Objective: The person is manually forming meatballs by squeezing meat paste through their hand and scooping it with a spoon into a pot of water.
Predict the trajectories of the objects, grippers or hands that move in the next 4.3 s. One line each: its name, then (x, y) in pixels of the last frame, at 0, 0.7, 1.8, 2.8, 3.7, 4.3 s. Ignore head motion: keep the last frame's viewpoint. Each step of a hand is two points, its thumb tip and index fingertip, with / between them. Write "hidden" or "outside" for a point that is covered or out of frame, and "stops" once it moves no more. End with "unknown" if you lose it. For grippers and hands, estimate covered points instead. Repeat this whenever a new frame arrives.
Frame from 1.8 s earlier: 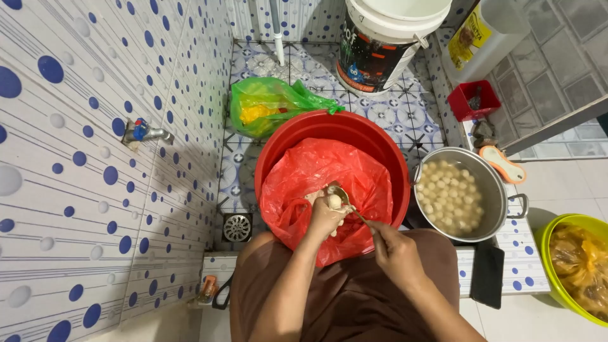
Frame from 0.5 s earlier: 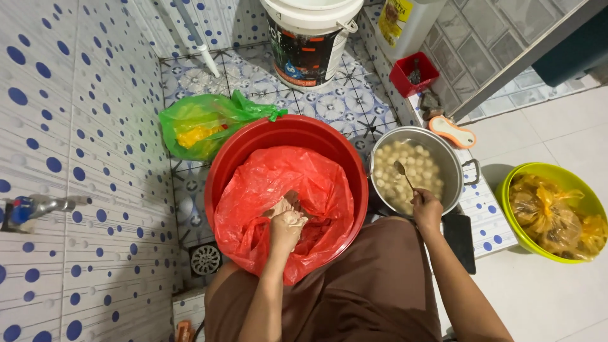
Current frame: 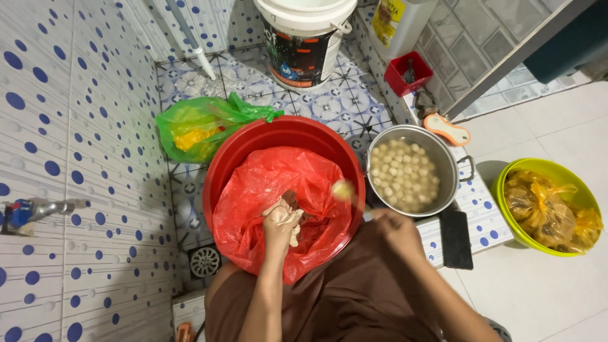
metal spoon: (352, 199) (329, 234) (363, 192) (357, 189) stops
lump of pale meat paste: (284, 219) (299, 216) (282, 217) stops
left hand: (299, 212)/(293, 216) (319, 218)/(315, 219) (299, 212)/(290, 215) (299, 216)/(291, 219) (298, 215)/(289, 215) (302, 213)/(292, 209)
right hand: (376, 218)/(372, 221) (348, 235)/(345, 239) (380, 212)/(376, 208) (374, 210)/(371, 204) stops

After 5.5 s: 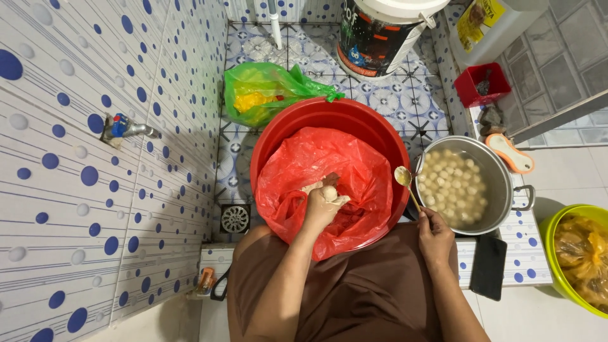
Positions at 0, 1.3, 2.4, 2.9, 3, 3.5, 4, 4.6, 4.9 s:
metal spoon: (409, 189) (351, 198) (452, 176) (441, 179) (443, 176) (448, 174) (371, 215) (346, 240) (338, 238)
lump of pale meat paste: (331, 197) (333, 200) (334, 196) (335, 195) (335, 195) (335, 196) (331, 203) (321, 206) (315, 203)
pale meatball: (329, 193) (331, 194) (443, 163) hidden hidden hidden hidden hidden hidden
left hand: (348, 199)/(339, 200) (351, 196)/(344, 197) (346, 200)/(343, 196) (346, 199)/(342, 201) (345, 202)/(341, 204) (347, 200)/(342, 201) (342, 192)/(334, 188) (329, 193)/(324, 190) (322, 188)/(313, 197)
right hand: (423, 213)/(421, 208) (373, 225)/(365, 218) (461, 193)/(457, 193) (450, 193)/(448, 191) (454, 191)/(451, 188) (457, 191)/(455, 187) (387, 233)/(384, 232) (360, 264)/(356, 252) (355, 267)/(351, 253)

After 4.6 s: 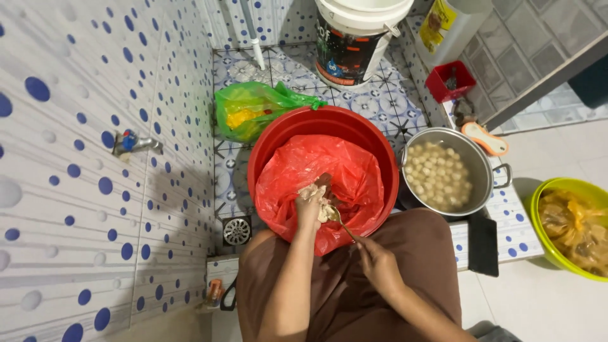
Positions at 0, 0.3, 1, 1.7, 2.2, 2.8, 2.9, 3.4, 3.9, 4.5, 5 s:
metal spoon: (344, 227) (336, 225) (336, 221) (339, 209) (380, 182) (404, 179) stops
lump of pale meat paste: (317, 201) (311, 198) (317, 199) (324, 199) (313, 191) (321, 189) stops
left hand: (323, 188)/(318, 186) (316, 183)/(309, 192) (321, 188)/(316, 184) (322, 186)/(327, 192) (326, 181)/(319, 187) (339, 187)/(330, 193) (332, 190)/(333, 195) (340, 192)/(332, 195) (333, 184)/(333, 192) (337, 194)/(328, 197) (343, 193)/(334, 184)
right hand: (360, 246)/(355, 237) (355, 250)/(350, 237) (371, 256)/(357, 234) (370, 229)/(358, 214) (401, 207)/(396, 198) (419, 201)/(416, 195) stops

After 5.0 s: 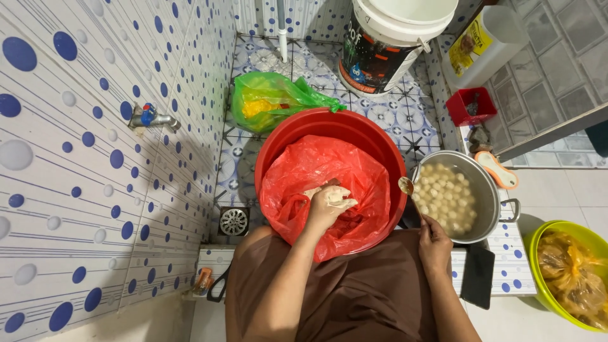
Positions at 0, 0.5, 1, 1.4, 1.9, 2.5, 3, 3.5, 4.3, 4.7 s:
metal spoon: (412, 198) (412, 198) (389, 196) (372, 198) (368, 202) (356, 206) (356, 216) (447, 194) (440, 178) (375, 214)
pale meatball: hidden hidden hidden (335, 198) (337, 198) (334, 199) (342, 203) (437, 178) hidden hidden
left hand: (355, 202)/(347, 192) (358, 203)/(345, 203) (356, 204)/(349, 195) (354, 203)/(337, 203) (360, 209)/(349, 201) (355, 208)/(349, 201) (341, 211)/(336, 205) (348, 210)/(344, 205) (358, 198)/(350, 198) (347, 202)/(339, 191)
right hand: (427, 221)/(424, 215) (426, 221)/(423, 215) (407, 222)/(404, 214) (394, 224)/(388, 215) (392, 230)/(387, 219) (379, 232)/(373, 219) (378, 233)/(371, 230) (457, 209)/(453, 207) (452, 200)/(445, 201) (392, 237)/(386, 229)

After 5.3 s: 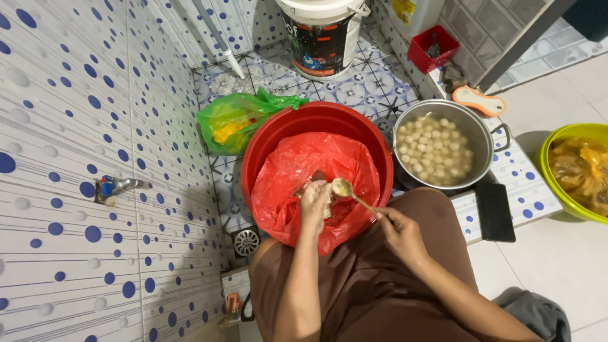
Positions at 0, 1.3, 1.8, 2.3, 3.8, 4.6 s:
metal spoon: (354, 198) (339, 221) (349, 190) (345, 200) (340, 212) (343, 193)
lump of pale meat paste: (319, 195) (316, 198) (319, 198) (319, 199) (328, 211) (313, 199)
left hand: (327, 184)/(324, 182) (308, 186)/(314, 181) (296, 184)/(322, 179) (288, 188)/(319, 177) (318, 184)/(339, 202) (310, 186)/(314, 182)
right hand: (379, 215)/(371, 210) (358, 238)/(352, 231) (375, 210)/(367, 204) (366, 222)/(356, 212) (369, 222)/(360, 218) (372, 208)/(363, 203)

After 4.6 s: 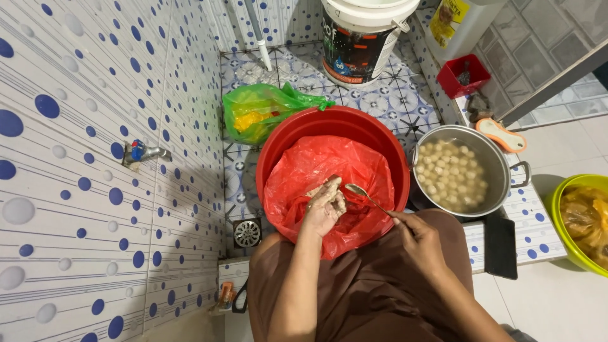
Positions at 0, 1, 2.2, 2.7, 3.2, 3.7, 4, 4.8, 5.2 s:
metal spoon: (369, 199) (362, 215) (359, 212) (371, 193) (367, 191) (356, 208) (372, 198) (356, 222) (352, 218)
lump of pale meat paste: (333, 200) (343, 207) (342, 200) (345, 193) (342, 192) (336, 201) (349, 193) (338, 213) (335, 214)
left hand: (333, 187)/(338, 184) (339, 185)/(351, 184) (319, 187)/(344, 173) (309, 183)/(347, 172) (304, 187)/(342, 175) (304, 183)/(341, 169) (306, 185)/(344, 169) (305, 188)/(335, 176) (315, 186)/(346, 183)
right hand: (397, 219)/(388, 212) (389, 240)/(382, 225) (382, 236)/(375, 225) (393, 218)/(387, 210) (388, 214)/(381, 206) (388, 234)/(380, 221) (395, 218)/(387, 212) (381, 234)/(375, 233) (386, 242)/(377, 229)

